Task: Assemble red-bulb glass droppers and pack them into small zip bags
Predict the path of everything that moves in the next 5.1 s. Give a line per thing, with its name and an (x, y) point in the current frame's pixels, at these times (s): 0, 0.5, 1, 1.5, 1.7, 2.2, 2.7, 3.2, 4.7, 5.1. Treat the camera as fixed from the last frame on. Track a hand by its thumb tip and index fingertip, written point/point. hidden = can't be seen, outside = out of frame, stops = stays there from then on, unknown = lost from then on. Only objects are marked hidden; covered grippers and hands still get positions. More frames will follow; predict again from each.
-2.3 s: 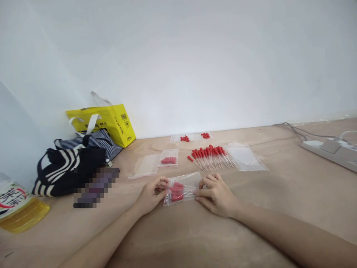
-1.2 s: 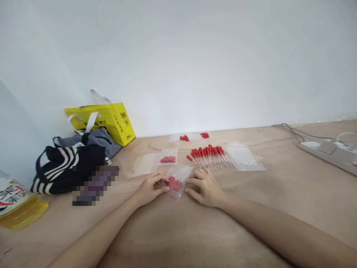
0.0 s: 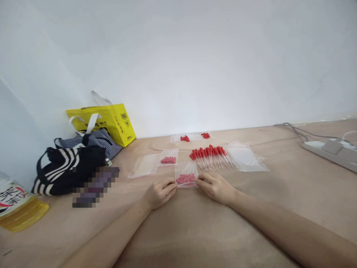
clear zip bag of red droppers: (186, 175) (187, 175) (186, 173) (186, 174) (186, 173) (184, 176) (183, 181) (187, 185) (177, 153) (177, 153)
clear zip bag: hidden hidden hidden hidden hidden hidden hidden hidden (147, 166) (199, 188)
left hand: (175, 188)/(178, 188) (179, 187)/(183, 186) (190, 186)/(193, 185) (190, 186)/(192, 186) (188, 186)/(190, 187) (172, 190)/(176, 190) (177, 176)/(167, 169) (187, 188)/(182, 180) (137, 168)/(138, 168) (190, 198)/(198, 200)
right hand: (201, 183)/(195, 184) (200, 182)/(201, 187) (196, 183)/(193, 185) (196, 183)/(195, 186) (197, 182)/(195, 185) (198, 183)/(196, 187) (197, 187)/(194, 193) (196, 199)/(198, 199) (197, 193)/(196, 192) (209, 185)/(204, 174)

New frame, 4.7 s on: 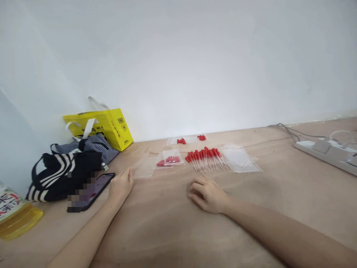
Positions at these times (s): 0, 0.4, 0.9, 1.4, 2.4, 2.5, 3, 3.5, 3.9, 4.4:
clear zip bag: (143, 170) (193, 191) (195, 196) (196, 195) (201, 192) (201, 192) (201, 194) (201, 193) (201, 193) (202, 197)
red-bulb glass dropper: hidden hidden (191, 164) (191, 164) (191, 164) (191, 164) (191, 164) (167, 168) (176, 188) (198, 194)
left hand: (133, 172)/(134, 172) (184, 201)/(192, 203) (179, 182)/(180, 181) (189, 192)/(181, 180) (183, 177)/(185, 172) (183, 167)/(187, 165) (191, 154)/(192, 151) (158, 163)/(159, 163) (168, 189)/(167, 185) (185, 196)/(184, 196)
right hand: (191, 196)/(191, 194) (203, 187)/(198, 177) (199, 207)/(191, 193) (198, 208)/(190, 191) (192, 211)/(190, 183) (192, 214)/(190, 183) (192, 215)/(189, 184) (193, 217)/(189, 184) (192, 219)/(189, 184) (192, 221)/(186, 187)

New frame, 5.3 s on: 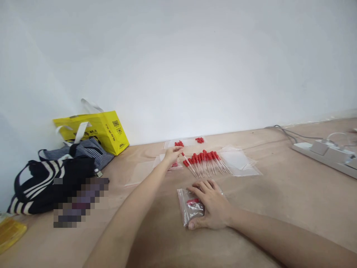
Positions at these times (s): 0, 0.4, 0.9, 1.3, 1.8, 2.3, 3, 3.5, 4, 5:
clear zip bag: (200, 205) (198, 203) (196, 202) (197, 202) (195, 201) (195, 201) (195, 201) (195, 201) (195, 201) (193, 198)
red-bulb glass dropper: (189, 163) (159, 199) (178, 197) (189, 199) hidden hidden hidden hidden hidden hidden
red-bulb glass dropper: hidden hidden hidden (190, 169) (190, 169) (191, 168) (162, 201) (162, 201) (176, 204) (191, 197)
left hand: (184, 148)/(183, 148) (148, 191)/(147, 189) (171, 198)/(168, 195) (179, 199)/(181, 193) (174, 171)/(182, 170) (187, 165)/(189, 166) (150, 203)/(155, 203) (147, 206)/(154, 205) (166, 205)/(171, 205) (179, 196)/(180, 197)
right hand: (191, 231)/(187, 190) (191, 230)/(188, 188) (189, 228)/(187, 189) (186, 227)/(185, 190) (191, 219)/(184, 191) (189, 218)/(184, 191) (190, 223)/(187, 190) (190, 222)/(187, 190) (190, 223)/(186, 190) (197, 217)/(192, 188)

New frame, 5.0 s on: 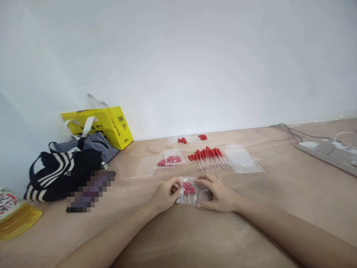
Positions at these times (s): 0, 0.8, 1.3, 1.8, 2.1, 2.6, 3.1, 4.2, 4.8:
red-bulb glass dropper: (194, 162) (194, 163) (180, 165) (160, 188) (165, 189) (174, 193) (188, 196) (176, 192) (187, 195)
left hand: (181, 190)/(182, 190) (187, 160)/(191, 159) (171, 159)/(175, 161) (147, 187)/(151, 187) (151, 186)/(157, 186) (163, 192)/(169, 191) (181, 195)/(179, 188) (166, 192)/(167, 190) (181, 199)/(186, 192)

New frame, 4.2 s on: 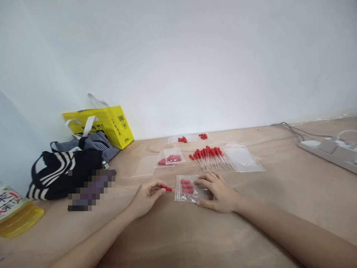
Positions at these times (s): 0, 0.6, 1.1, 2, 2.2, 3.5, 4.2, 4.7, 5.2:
red-bulb glass dropper: (176, 191) (188, 194) (192, 195) hidden hidden hidden hidden hidden hidden
red-bulb glass dropper: hidden hidden (195, 162) (195, 162) (195, 162) (174, 157) (165, 181) (175, 178) (158, 184)
left hand: (166, 191)/(167, 189) (182, 198)/(186, 191) (182, 200)/(181, 197) (180, 195)/(177, 195) (181, 198)/(173, 198) (165, 156)/(168, 156) (155, 184)/(158, 185) (165, 179)/(167, 181) (147, 186)/(149, 188)
right hand: (199, 206)/(194, 184) (199, 205)/(194, 183) (200, 205)/(196, 184) (207, 187)/(203, 179) (206, 189)/(203, 185) (196, 198)/(194, 180) stops

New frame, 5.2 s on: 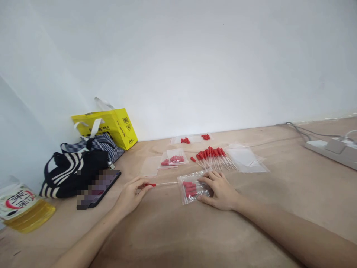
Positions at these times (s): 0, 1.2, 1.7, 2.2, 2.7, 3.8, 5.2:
clear zip bag: (196, 188) (183, 198) (172, 201) (175, 193) (175, 189) (178, 188) (177, 183)
red-bulb glass dropper: (162, 184) (175, 190) (162, 211) hidden hidden hidden hidden
left hand: (151, 186)/(153, 187) (165, 195)/(169, 195) (159, 225)/(155, 224) (170, 211)/(164, 217) (171, 207)/(168, 216) (172, 205)/(171, 204) (168, 203)/(174, 199)
right hand: (199, 198)/(198, 182) (201, 215)/(193, 193) (184, 234)/(174, 198) (186, 206)/(178, 201) (189, 195)/(180, 193) (196, 197)/(188, 194) (192, 189)/(194, 193)

